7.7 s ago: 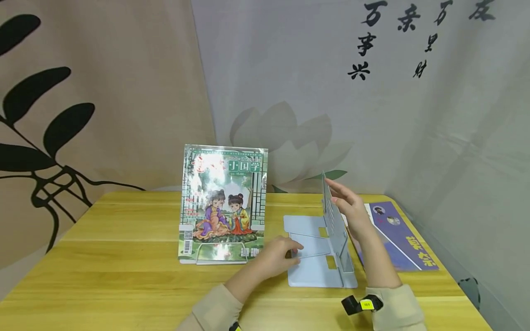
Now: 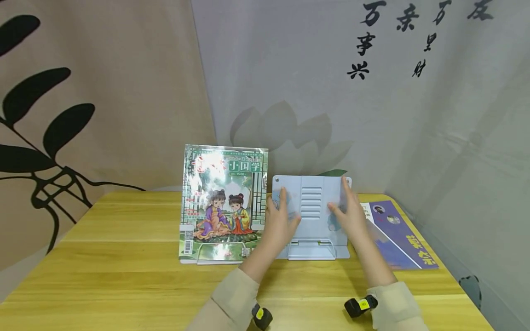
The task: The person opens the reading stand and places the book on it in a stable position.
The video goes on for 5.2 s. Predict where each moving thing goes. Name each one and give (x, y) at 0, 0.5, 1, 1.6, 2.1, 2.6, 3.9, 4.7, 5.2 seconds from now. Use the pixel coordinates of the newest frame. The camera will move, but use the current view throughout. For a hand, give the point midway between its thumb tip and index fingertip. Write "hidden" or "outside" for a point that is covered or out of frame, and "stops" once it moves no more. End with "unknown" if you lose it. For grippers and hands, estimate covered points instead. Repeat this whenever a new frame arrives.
purple and white book: (393, 234) (393, 234) (393, 234) (393, 234) (388, 236) (387, 236) (395, 236) (392, 219) (365, 202)
left hand: (287, 200) (295, 217) (323, 235) (354, 249) (358, 253) (363, 257) (363, 258) (351, 229) (323, 207)
right hand: (331, 190) (337, 209) (360, 227) (392, 230) (408, 237) (407, 241) (409, 238) (417, 215) (389, 201)

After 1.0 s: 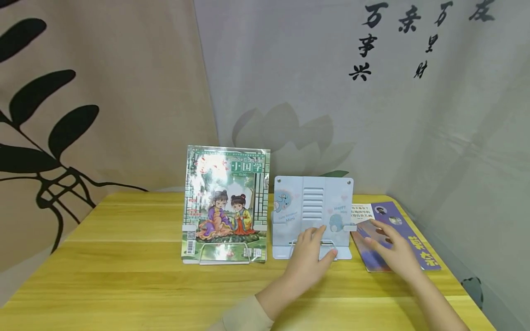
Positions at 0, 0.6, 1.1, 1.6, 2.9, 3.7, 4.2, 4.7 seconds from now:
purple and white book: (392, 234) (392, 234) (389, 236) (389, 237) (397, 237) (394, 219) (367, 202) (346, 183)
left hand: (325, 236) (356, 250) (360, 254) (365, 257) (365, 259) (353, 229) (325, 208) (302, 191)
right hand: (362, 228) (394, 231) (410, 237) (409, 242) (411, 239) (419, 215) (391, 202) (371, 185)

